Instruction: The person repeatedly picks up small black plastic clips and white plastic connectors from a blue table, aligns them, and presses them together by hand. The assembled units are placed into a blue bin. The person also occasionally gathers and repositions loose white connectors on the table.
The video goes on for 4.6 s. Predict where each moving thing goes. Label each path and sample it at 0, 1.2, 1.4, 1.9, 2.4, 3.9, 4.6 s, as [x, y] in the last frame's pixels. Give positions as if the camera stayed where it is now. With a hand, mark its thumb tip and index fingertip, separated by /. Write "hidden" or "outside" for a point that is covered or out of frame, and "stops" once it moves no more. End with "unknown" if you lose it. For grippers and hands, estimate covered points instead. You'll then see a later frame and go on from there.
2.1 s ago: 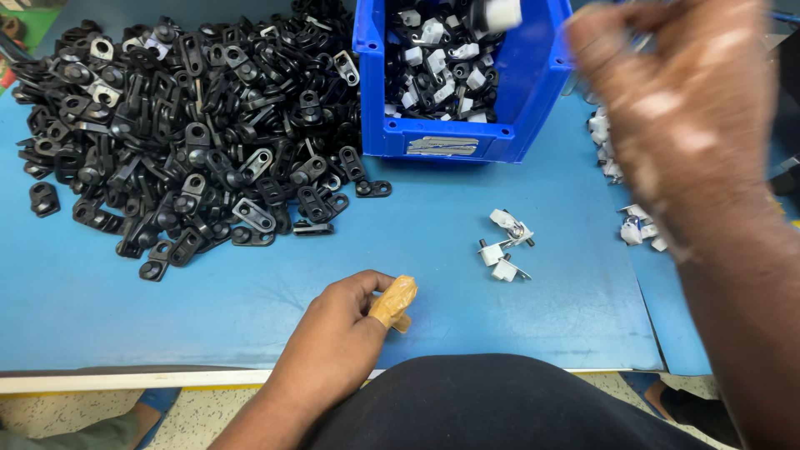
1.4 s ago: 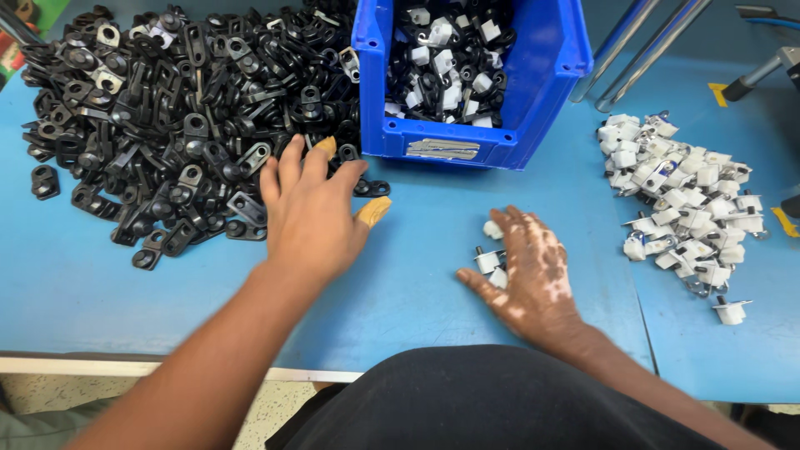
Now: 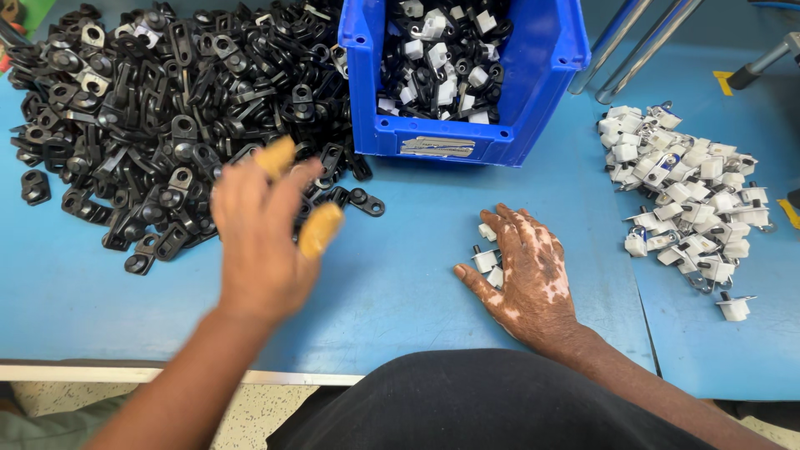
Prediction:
handful of black clips: hidden hidden hidden [257, 86] [250, 86] [336, 234] hidden
left hand: [340, 213]/[312, 167] [264, 127]/[267, 62] [277, 134]/[263, 61] [263, 126]/[267, 68] [255, 104]/[254, 63] [358, 261]/[331, 205] [463, 260]/[465, 215]
right hand: [460, 272]/[487, 220] [459, 270]/[485, 218] [459, 272]/[487, 218] [460, 272]/[487, 222] [459, 272]/[487, 221] [460, 270]/[486, 218] [514, 251]/[536, 218]

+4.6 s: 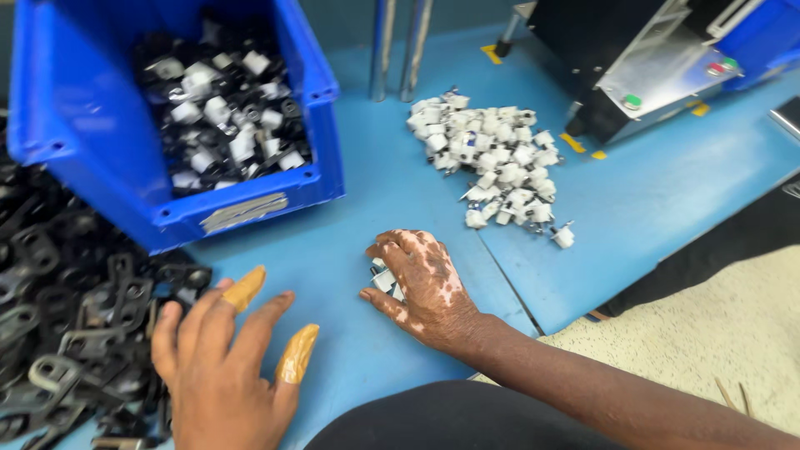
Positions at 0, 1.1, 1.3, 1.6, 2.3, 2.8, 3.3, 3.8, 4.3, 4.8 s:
handful of white connectors: hidden [462, 103] [462, 103] [464, 104] [469, 108] [488, 154] [472, 181] [406, 228] [382, 246] [371, 254]
left hand: [310, 336]/[288, 292] [470, 109]/[426, 62] [454, 113]/[437, 67] [466, 109]/[445, 66] [472, 119]/[458, 72] [495, 128]/[480, 102] [466, 170]/[459, 153] [369, 260]/[358, 216] [205, 371]/[177, 348] [74, 436]/[36, 422]
right hand: [368, 293]/[375, 251] [533, 233]/[583, 176] [523, 234]/[571, 172] [518, 231]/[566, 168] [511, 229]/[561, 167] [499, 196]/[542, 157] [472, 190]/[493, 145] [430, 231]/[456, 183] [372, 188]/[399, 155] [359, 223]/[380, 202]

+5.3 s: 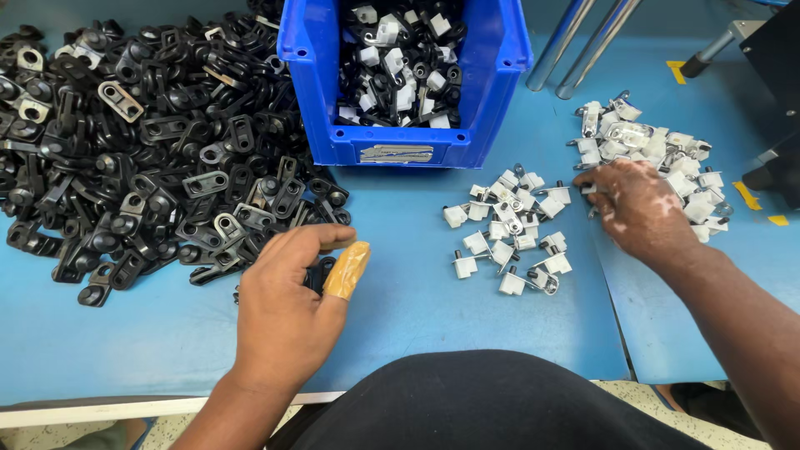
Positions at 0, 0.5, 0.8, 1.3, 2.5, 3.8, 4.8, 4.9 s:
handful of white connectors: [512, 222] [505, 223] [503, 229] [482, 237] stops
black plastic clip: hidden hidden hidden hidden [374, 258] [390, 202] hidden hidden
white plastic connector: [511, 284] [511, 284] [511, 284] [511, 284] [509, 277] [439, 188] [487, 162] [489, 167]
left hand: [354, 261]/[347, 233] [368, 301]/[370, 261] [363, 304]/[358, 268] [161, 201]/[137, 173] [354, 248]/[364, 233] [364, 187]/[403, 209] [426, 204]/[428, 162] [441, 181]/[441, 157]
right hand: [591, 201]/[578, 186] [522, 204]/[543, 168] [534, 198]/[537, 174] [542, 201]/[545, 182] [506, 299]/[504, 270] [440, 222]/[422, 189] [458, 216]/[490, 146] [463, 231]/[506, 164]

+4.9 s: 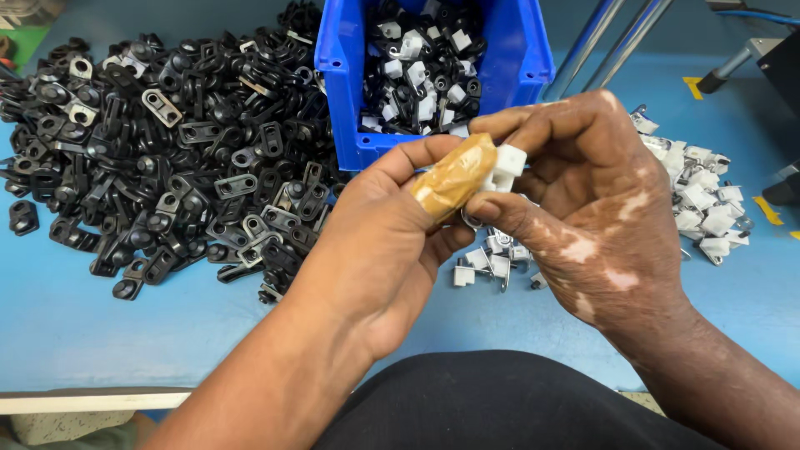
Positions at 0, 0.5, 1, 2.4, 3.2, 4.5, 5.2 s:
black plastic clip: hidden [491, 171] [514, 142] [489, 156] [494, 208] hidden hidden
white plastic connector: [505, 167] [530, 154] [554, 139] [493, 196] [494, 220] hidden hidden
black plastic clip: hidden hidden hidden hidden hidden [403, 222] [449, 186]
white plastic connector: hidden hidden hidden hidden hidden [462, 201] [472, 172]
left hand: [465, 171]/[464, 150] [473, 131]/[476, 118] [462, 153]/[454, 127] [460, 124]/[470, 92] [393, 255]/[377, 238] [369, 212]/[394, 197] [419, 155]/[453, 169]
right hand: [489, 210]/[530, 151] [514, 193]/[559, 136] [494, 157]/[530, 125] [455, 247]/[536, 161] [479, 245]/[461, 209] [456, 215]/[456, 190] [458, 186]/[449, 150]

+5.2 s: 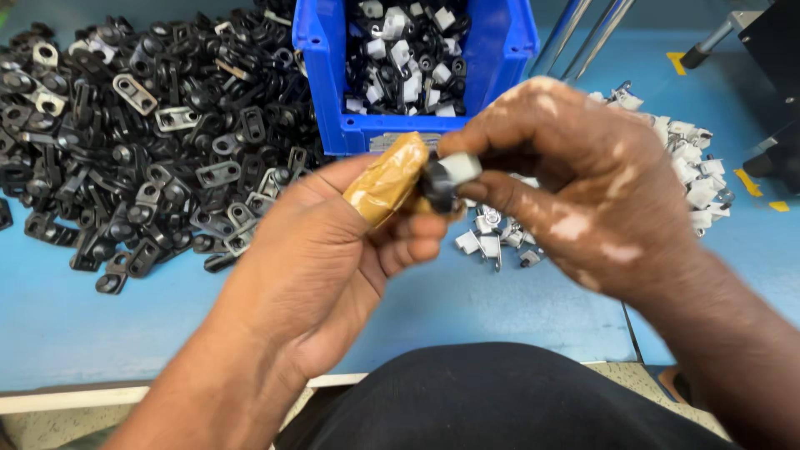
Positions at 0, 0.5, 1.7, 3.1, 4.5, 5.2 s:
black plastic clip: [438, 184] [448, 172] [460, 167] [484, 100] [511, 118] [457, 154]
white plastic connector: [460, 169] [461, 128] [473, 116] [552, 70] [494, 172] [469, 163]
left hand: [405, 152]/[442, 166] [423, 170]/[431, 101] [440, 149]/[437, 121] [438, 60]/[453, 40] [459, 153]/[460, 106] [381, 238]/[366, 226]
right hand: [446, 183]/[436, 147] [465, 165]/[467, 112] [466, 143]/[460, 90] [515, 124]/[546, 78] [429, 229]/[509, 130] [460, 225]/[466, 173]

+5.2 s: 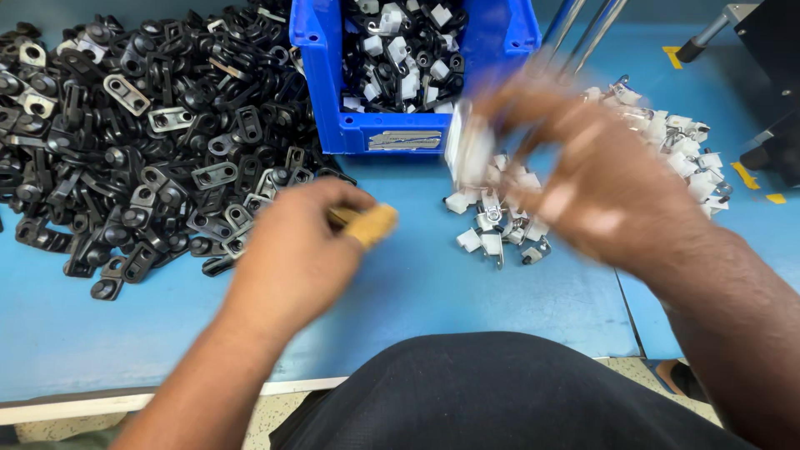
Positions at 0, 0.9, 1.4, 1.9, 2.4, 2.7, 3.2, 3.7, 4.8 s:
black plastic clip: hidden [411, 183] [442, 200] [434, 191] [432, 185] [428, 182] [414, 171] [410, 172] [560, 135]
white plastic connector: hidden [496, 191] [493, 169] [490, 165] [484, 161] [473, 161] [438, 140] [420, 153] [615, 68]
left hand: [380, 227]/[365, 215] [407, 155]/[397, 133] [422, 181]/[440, 175] [417, 160]/[438, 184] [406, 165]/[427, 188] [407, 157]/[427, 180] [385, 150]/[411, 170] [393, 148]/[418, 157] [545, 120]/[538, 82]
right hand: [463, 214]/[469, 160] [481, 191]/[475, 178] [490, 179]/[494, 150] [490, 177]/[487, 158] [484, 178]/[484, 154] [473, 176]/[474, 152] [433, 161]/[449, 126] [419, 170]/[421, 140] [592, 112]/[654, 40]

